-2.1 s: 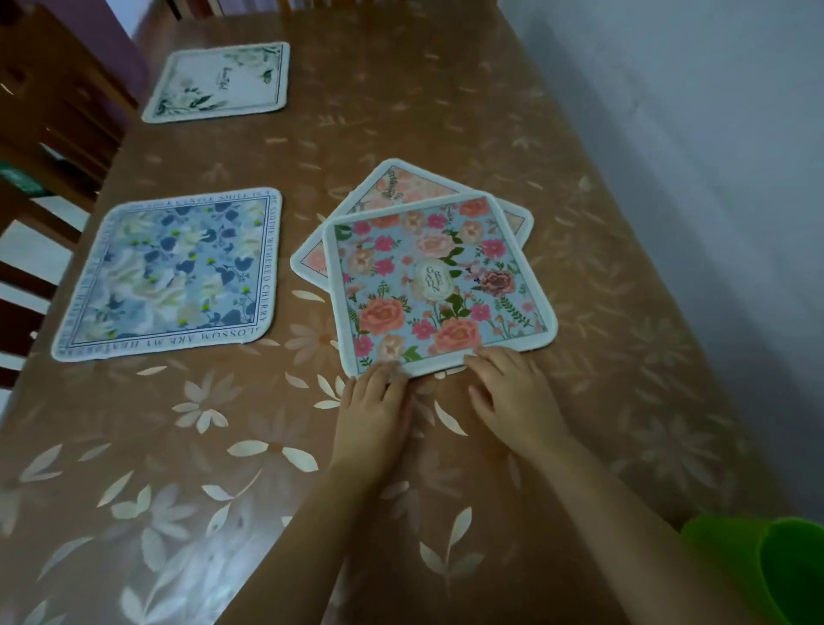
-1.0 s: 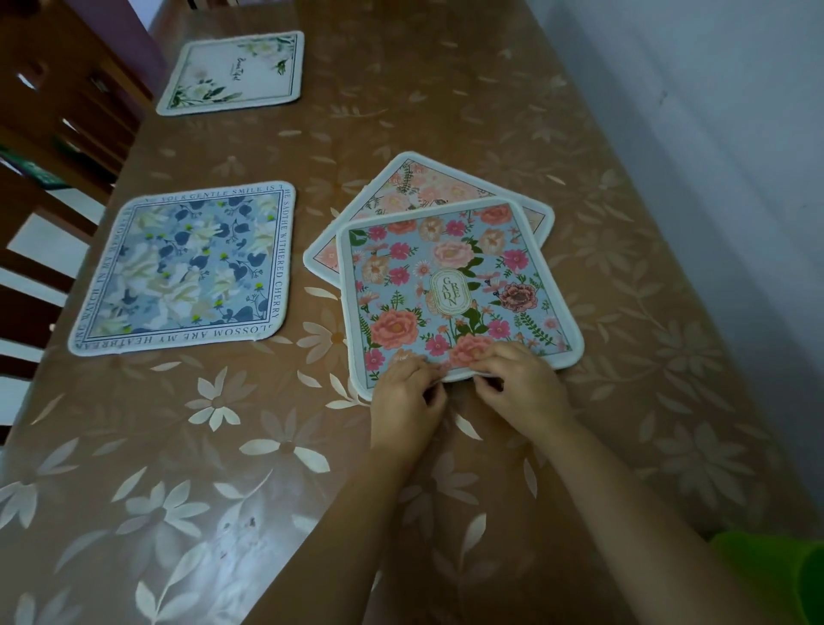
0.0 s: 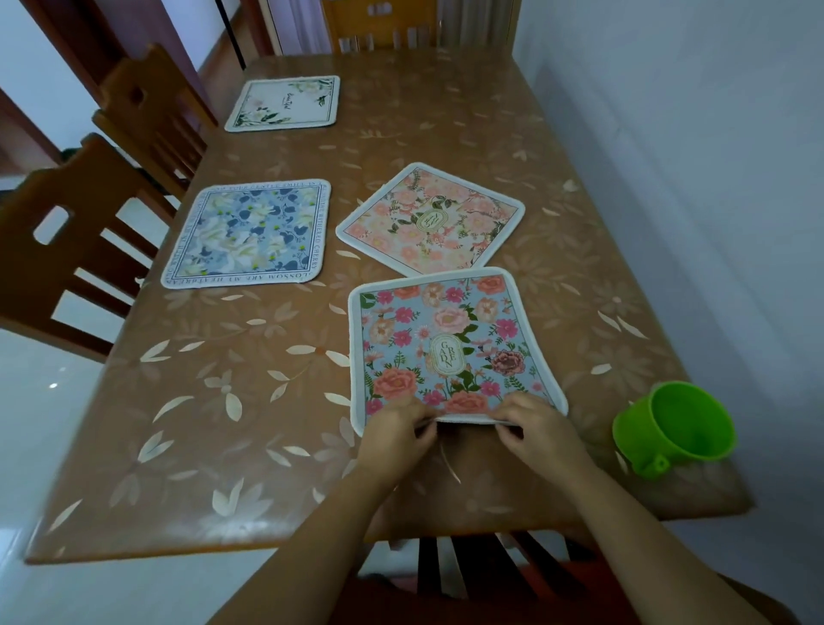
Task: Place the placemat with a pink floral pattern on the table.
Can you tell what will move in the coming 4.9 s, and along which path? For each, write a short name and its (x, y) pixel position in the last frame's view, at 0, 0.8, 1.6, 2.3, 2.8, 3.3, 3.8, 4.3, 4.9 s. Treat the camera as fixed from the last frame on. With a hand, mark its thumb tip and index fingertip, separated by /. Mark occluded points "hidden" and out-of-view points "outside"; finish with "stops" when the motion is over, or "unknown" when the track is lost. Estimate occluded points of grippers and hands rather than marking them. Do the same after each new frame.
light blue placemat with pink roses: (447, 353) (446, 370) (448, 369) (449, 381) stops
left hand: (432, 417)/(437, 408) (428, 452)/(430, 444) (412, 469)/(419, 458) (409, 481)/(415, 475) (408, 485)/(413, 482) (425, 464)/(417, 408) (426, 380)/(426, 346) (419, 327)/(412, 298) (420, 413)/(413, 372)
right hand: (498, 424)/(492, 417) (493, 453)/(490, 444) (495, 459)/(495, 449) (498, 475)/(500, 470) (500, 477)/(499, 473) (474, 461)/(471, 413) (442, 391)/(439, 344) (451, 329)/(464, 294) (484, 400)/(495, 368)

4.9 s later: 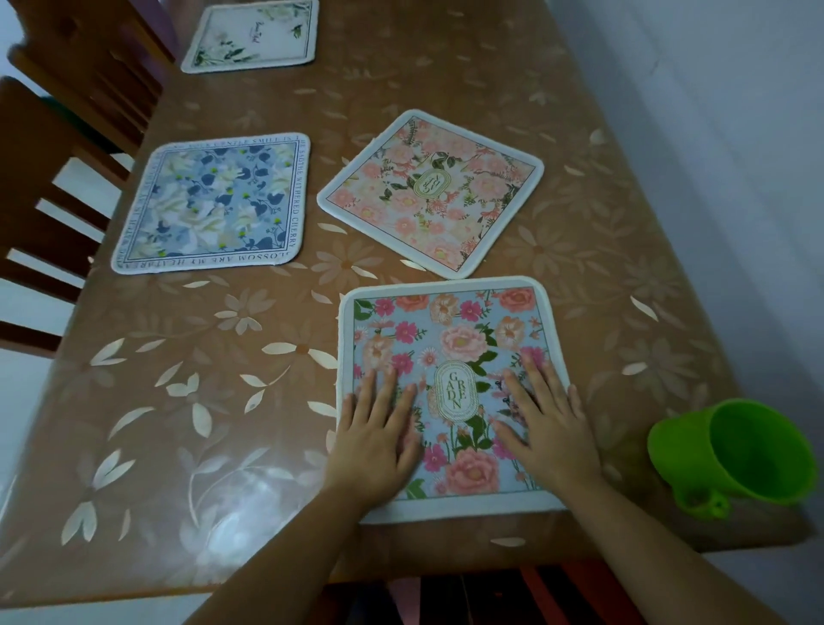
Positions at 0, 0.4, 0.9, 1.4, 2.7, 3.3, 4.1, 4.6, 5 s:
peach-pink floral placemat: (431, 183) (431, 183) (431, 183) (431, 183) (427, 179) (341, 198) (84, 453) outside outside
left hand: (420, 427)/(410, 377) (416, 439)/(409, 389) (359, 408)/(371, 389) (349, 303)/(356, 279) (374, 231)/(381, 221) (302, 224)/(307, 215) (4, 531)/(6, 511) outside outside
right hand: (496, 412)/(508, 369) (453, 440)/(472, 397) (376, 378)/(409, 344) (374, 298)/(394, 279) (392, 240)/(401, 232) (328, 226)/(332, 221) (47, 505)/(57, 492) outside outside

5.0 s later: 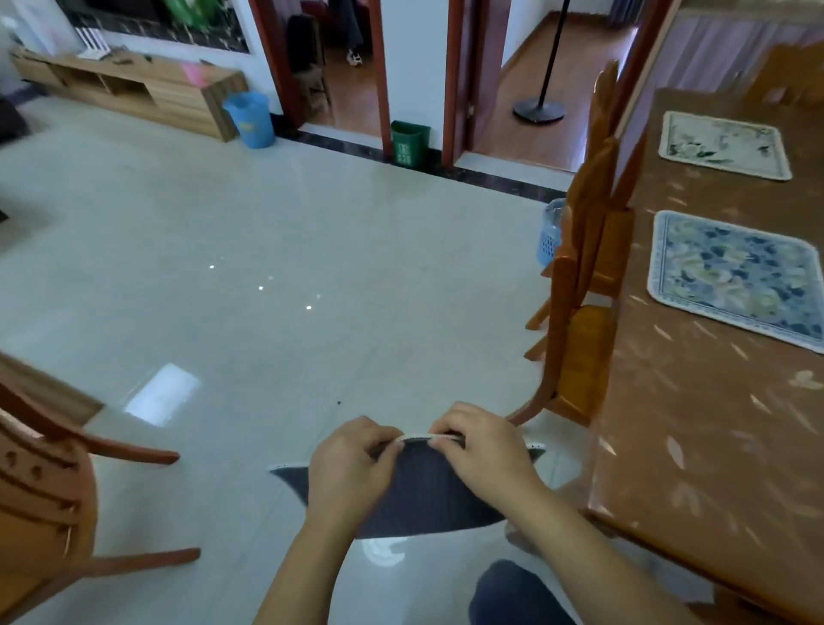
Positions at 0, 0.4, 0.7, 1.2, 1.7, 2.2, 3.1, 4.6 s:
peach-pink floral placemat: (418, 479) (415, 295) (434, 188) (445, 123) (478, 70) (541, 31) outside outside
left hand: (399, 440)/(405, 438) (397, 294)/(406, 289) (416, 197)/(423, 192) (435, 127)/(439, 126) (471, 78)/(474, 77) (536, 31)/(539, 31) (586, 1)/outside outside
right hand: (429, 431)/(429, 435) (433, 284)/(433, 287) (450, 195)/(450, 195) (460, 122)/(461, 121) (490, 74)/(491, 74) (553, 34)/(553, 34) (598, 0)/outside outside

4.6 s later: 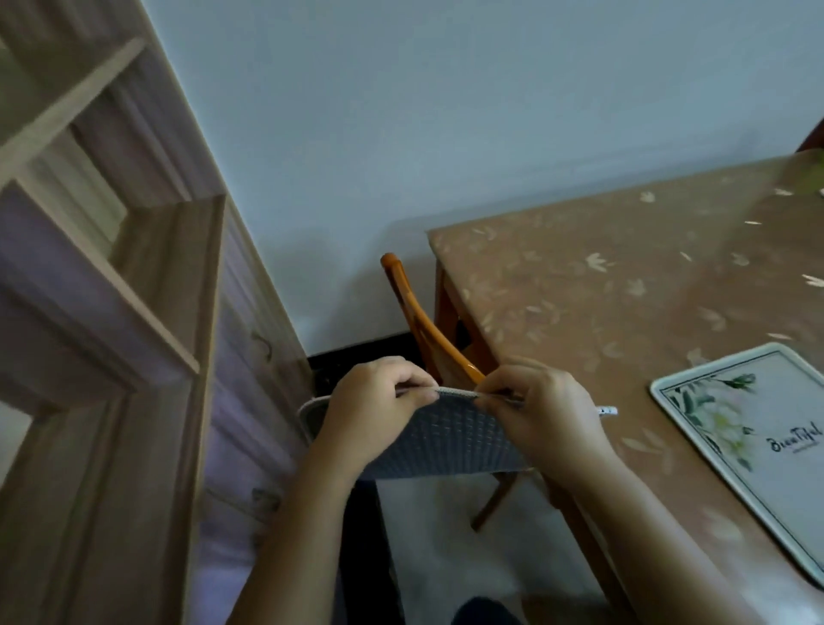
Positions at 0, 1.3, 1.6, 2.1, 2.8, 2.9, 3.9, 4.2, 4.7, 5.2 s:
peach-pink floral placemat: (448, 432) (565, 243) (643, 175) (582, 286) (570, 273) (566, 270) (554, 252) (546, 247) (539, 251) (550, 265)
left hand: (435, 389)/(440, 389) (607, 180)/(612, 178) (632, 169)/(636, 167) (525, 307)/(527, 305) (515, 286)/(518, 284) (514, 280)/(517, 279) (503, 263)/(506, 260) (506, 272)/(507, 270) (479, 261)/(484, 253) (488, 283)/(492, 280)
right hand: (478, 395)/(475, 392) (630, 194)/(632, 188) (662, 187)/(664, 183) (540, 318)/(541, 319) (534, 321)/(538, 321) (534, 315)/(537, 315) (527, 293)/(531, 293) (511, 277)/(513, 280) (530, 307)/(535, 303) (534, 312)/(536, 312)

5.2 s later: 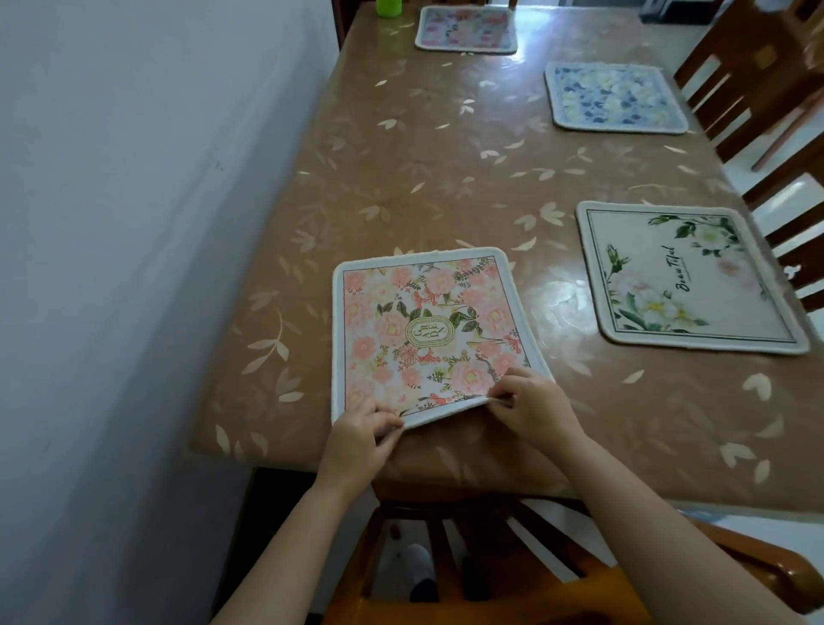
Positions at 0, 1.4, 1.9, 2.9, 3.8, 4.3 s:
peach-pink floral placemat: (430, 332) (434, 344) (416, 349) (419, 346) (464, 335) (464, 343)
left hand: (399, 431)/(401, 424) (392, 419)/(396, 415) (393, 434)/(396, 429) (367, 431)/(374, 430) (383, 425)/(389, 419) (403, 447)/(402, 440)
right hand: (488, 402)/(491, 400) (437, 428)/(438, 422) (405, 429)/(408, 425) (501, 418)/(502, 413) (510, 435)/(512, 432) (507, 444)/(509, 443)

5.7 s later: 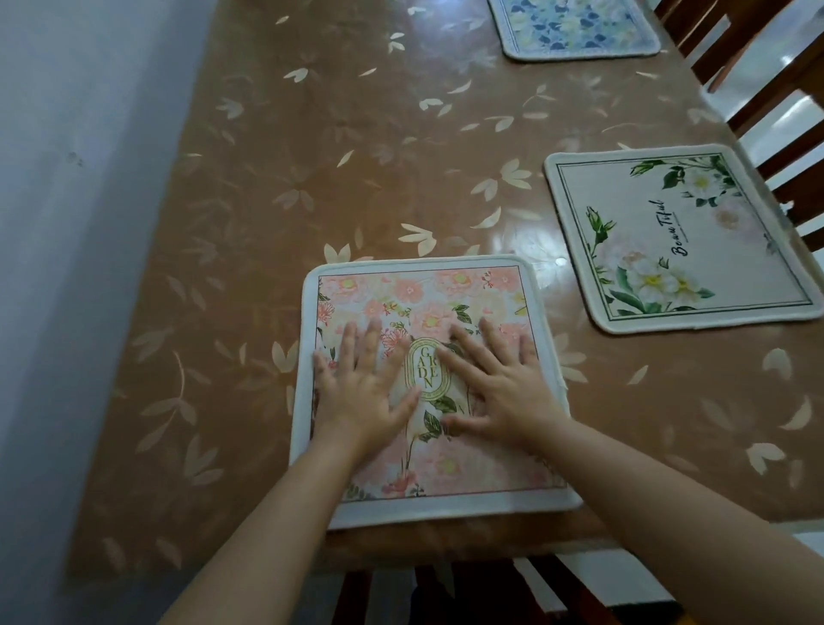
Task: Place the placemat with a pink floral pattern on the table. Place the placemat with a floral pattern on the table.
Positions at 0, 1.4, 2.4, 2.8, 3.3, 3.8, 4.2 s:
left hand: (415, 382)/(404, 330) (418, 472)/(395, 412) (741, 524)/(686, 451) outside outside outside outside
right hand: (439, 417)/(438, 341) (467, 450)/(502, 387) (781, 512)/(811, 443) outside outside outside outside

